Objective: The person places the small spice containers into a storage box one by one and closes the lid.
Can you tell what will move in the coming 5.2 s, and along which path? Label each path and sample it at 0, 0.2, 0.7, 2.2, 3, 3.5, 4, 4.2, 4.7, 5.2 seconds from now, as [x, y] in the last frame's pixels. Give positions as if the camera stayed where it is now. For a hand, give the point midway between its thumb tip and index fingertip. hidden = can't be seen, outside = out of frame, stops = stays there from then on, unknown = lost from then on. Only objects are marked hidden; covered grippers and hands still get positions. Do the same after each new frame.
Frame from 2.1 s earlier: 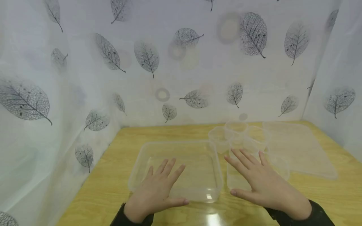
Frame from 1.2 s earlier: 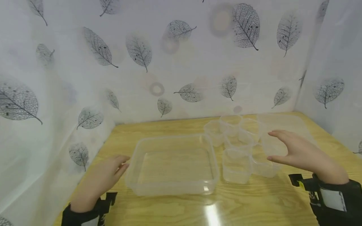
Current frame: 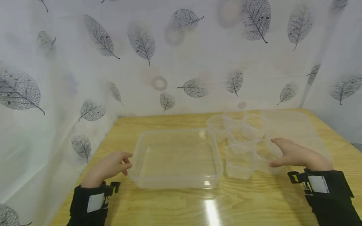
small clear plastic container: [268, 156] [269, 156] [276, 153] [217, 145] [196, 155] [195, 159] [196, 160] [196, 160] [195, 160] [190, 158]
right hand: [270, 152] [270, 152] [277, 148] [223, 145] [199, 152] [197, 155] [198, 155] [200, 154] [199, 155] [196, 159]

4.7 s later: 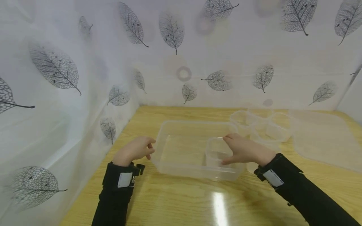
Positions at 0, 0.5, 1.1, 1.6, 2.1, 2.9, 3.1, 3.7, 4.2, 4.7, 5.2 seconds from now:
small clear plastic container: [219, 154] [215, 152] [194, 143] [180, 140] [174, 138] stops
right hand: [223, 150] [219, 154] [198, 144] [183, 138] [176, 134] [174, 133] [174, 133] [171, 128] [195, 126] [242, 130] [255, 149]

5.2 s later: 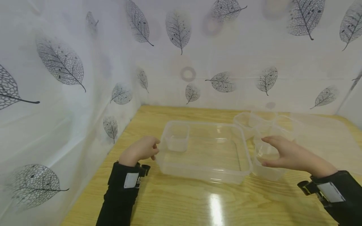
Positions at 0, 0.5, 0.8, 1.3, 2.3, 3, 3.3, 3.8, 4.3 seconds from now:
small clear plastic container: [270, 163] [270, 161] [270, 160] [270, 160] [274, 145] [236, 136] [223, 143] [225, 151] [226, 155]
right hand: [262, 151] [263, 154] [263, 154] [263, 155] [270, 141] [232, 133] [220, 139] [218, 147] [220, 149]

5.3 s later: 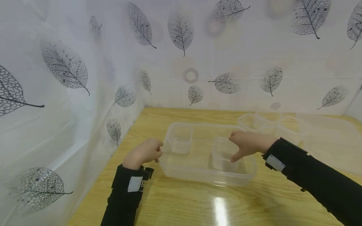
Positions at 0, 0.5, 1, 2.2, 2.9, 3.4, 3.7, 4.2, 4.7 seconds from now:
small clear plastic container: [226, 154] [216, 148] [214, 147] [204, 141] stops
right hand: [230, 152] [220, 146] [219, 146] [208, 138] [209, 137] [222, 126] [246, 126] [273, 137] [278, 144]

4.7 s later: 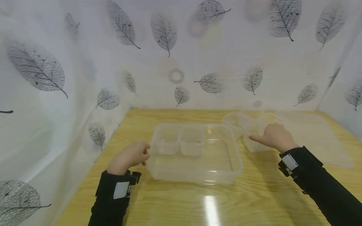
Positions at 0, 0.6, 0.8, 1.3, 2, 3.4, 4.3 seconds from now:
small clear plastic container: [257, 138] [258, 137] [258, 134] [247, 126] [225, 146] [221, 154] [217, 144]
right hand: [260, 140] [263, 141] [263, 135] [249, 122] [228, 144] [221, 150] [217, 138]

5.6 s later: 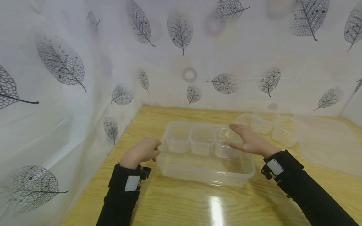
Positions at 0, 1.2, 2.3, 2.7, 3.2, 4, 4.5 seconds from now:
small clear plastic container: [247, 123] [249, 126] [255, 121] [252, 116] [233, 137] [226, 154] [225, 157]
right hand: [230, 134] [255, 125] [263, 116] [261, 115] [244, 136] [237, 154] [234, 157]

